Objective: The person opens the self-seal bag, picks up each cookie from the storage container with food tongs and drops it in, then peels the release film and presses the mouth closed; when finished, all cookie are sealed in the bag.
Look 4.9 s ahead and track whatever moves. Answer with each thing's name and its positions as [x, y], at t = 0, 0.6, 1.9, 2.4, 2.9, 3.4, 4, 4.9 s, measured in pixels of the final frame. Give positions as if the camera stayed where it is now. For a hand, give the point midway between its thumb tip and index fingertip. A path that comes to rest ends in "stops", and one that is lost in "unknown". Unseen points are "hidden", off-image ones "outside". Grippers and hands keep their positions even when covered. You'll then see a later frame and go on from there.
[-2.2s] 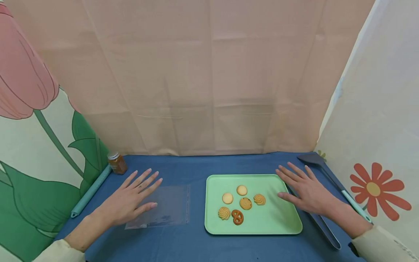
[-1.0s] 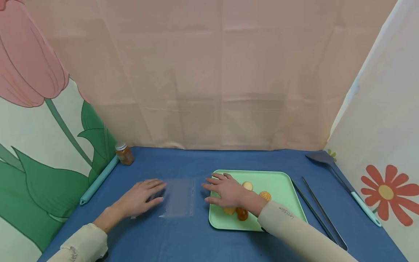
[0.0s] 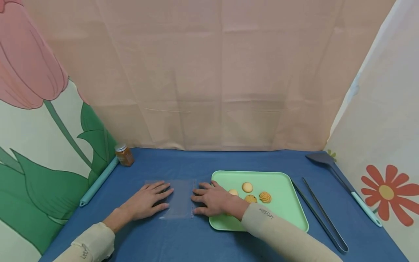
clear self-seal plastic bag: [169, 199] [169, 199] [172, 197] stops
left hand: [169, 198] [172, 199] [170, 194] [164, 186] [165, 185] [165, 189] [164, 194] [166, 188]

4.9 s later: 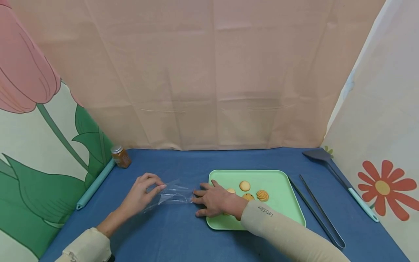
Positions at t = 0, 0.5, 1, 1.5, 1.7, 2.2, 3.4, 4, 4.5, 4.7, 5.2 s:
metal food tongs: [318, 213] [318, 213] [318, 213] [318, 213] [318, 213] [318, 213] [317, 212] [318, 213] [318, 208] [318, 205] [321, 197]

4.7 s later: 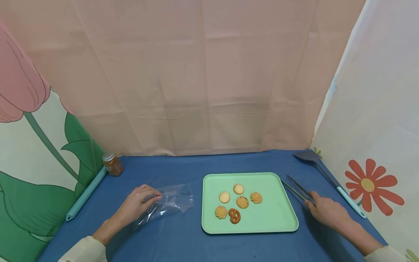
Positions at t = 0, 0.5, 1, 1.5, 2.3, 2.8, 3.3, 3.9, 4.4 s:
metal food tongs: [309, 205] [312, 196] [308, 188] [292, 188] [272, 196] [263, 201] stops
right hand: [304, 201] [308, 195] [301, 188] [285, 187] [263, 197] [254, 201] stops

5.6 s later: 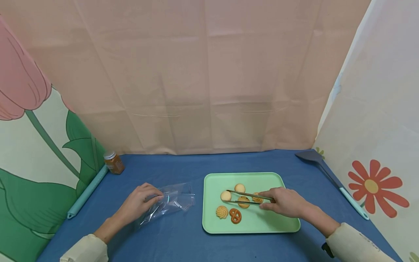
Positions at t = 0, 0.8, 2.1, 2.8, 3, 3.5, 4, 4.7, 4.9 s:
metal food tongs: [263, 200] [253, 196] [216, 197] [203, 198] [199, 198] [194, 199] [203, 199] [233, 198] [245, 198]
round pale cookie: [226, 196] [214, 191] [178, 198] [166, 199] [162, 200] [159, 203] stops
right hand: [255, 202] [244, 197] [207, 199] [194, 199] [190, 200] [184, 201] [193, 201] [225, 200] [237, 200]

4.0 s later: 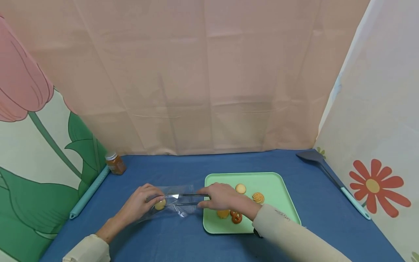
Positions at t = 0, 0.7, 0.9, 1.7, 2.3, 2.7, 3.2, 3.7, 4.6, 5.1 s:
metal food tongs: [204, 199] [234, 198] [245, 198] [277, 198] [277, 197] [276, 197] [276, 197] [276, 197] [267, 195] [255, 196]
round pale cookie: [240, 188] [240, 188] [240, 188] [240, 188] [240, 189] [240, 188] [240, 188] [240, 188] [229, 187] [216, 191]
right hand: [194, 201] [225, 200] [237, 200] [269, 198] [269, 197] [268, 197] [268, 197] [268, 197] [258, 194] [246, 197]

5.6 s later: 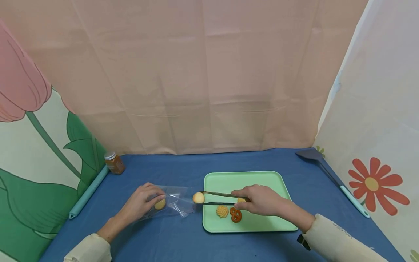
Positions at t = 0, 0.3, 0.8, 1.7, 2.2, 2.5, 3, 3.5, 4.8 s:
metal food tongs: [238, 200] [230, 201] [220, 201] [200, 201] [196, 200] [195, 199] [195, 199] [207, 199] [254, 201]
round pale cookie: [198, 198] [192, 201] [183, 200] [164, 201] [161, 201] stops
right hand: [230, 201] [223, 203] [210, 202] [190, 202] [185, 201] [184, 200] [184, 200] [196, 200] [247, 202]

